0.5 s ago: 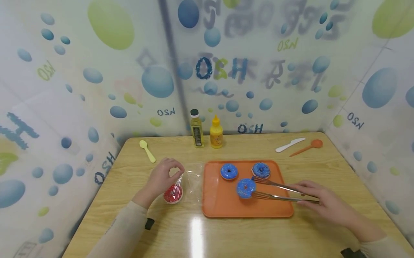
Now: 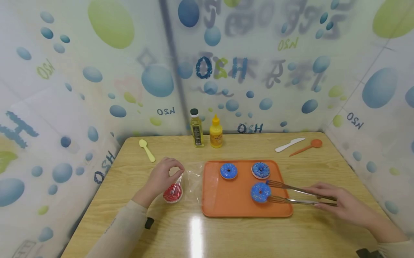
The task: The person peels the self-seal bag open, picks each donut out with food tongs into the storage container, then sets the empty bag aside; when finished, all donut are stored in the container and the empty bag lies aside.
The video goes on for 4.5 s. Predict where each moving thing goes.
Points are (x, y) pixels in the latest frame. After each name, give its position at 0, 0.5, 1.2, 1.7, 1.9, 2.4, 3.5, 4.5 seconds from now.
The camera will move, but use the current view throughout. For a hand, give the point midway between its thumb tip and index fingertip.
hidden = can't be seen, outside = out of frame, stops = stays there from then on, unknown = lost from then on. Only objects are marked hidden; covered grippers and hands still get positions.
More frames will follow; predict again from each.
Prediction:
metal food tongs: (299, 195) (304, 196) (275, 184) (246, 182) (237, 183) (219, 185) (201, 187) (208, 187)
red sprinkled donut: (172, 193) (172, 193) (172, 193) (172, 193) (172, 193) (172, 193) (172, 193) (181, 189)
right hand: (305, 197) (309, 197) (281, 188) (250, 185) (239, 185) (221, 187) (200, 187) (211, 187)

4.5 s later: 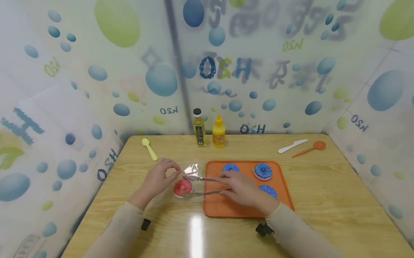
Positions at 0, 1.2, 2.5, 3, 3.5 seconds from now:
metal food tongs: (210, 186) (250, 192) (266, 195) (291, 183) (313, 180)
red sprinkled donut: (183, 188) (223, 190) (229, 195) stops
clear self-seal plastic bag: (188, 182) (190, 184) (189, 186) (185, 189) (182, 192)
left hand: (177, 172) (174, 175) (172, 177) (168, 181) (164, 184)
right hand: (213, 187) (257, 195) (271, 197) (295, 188) (317, 185)

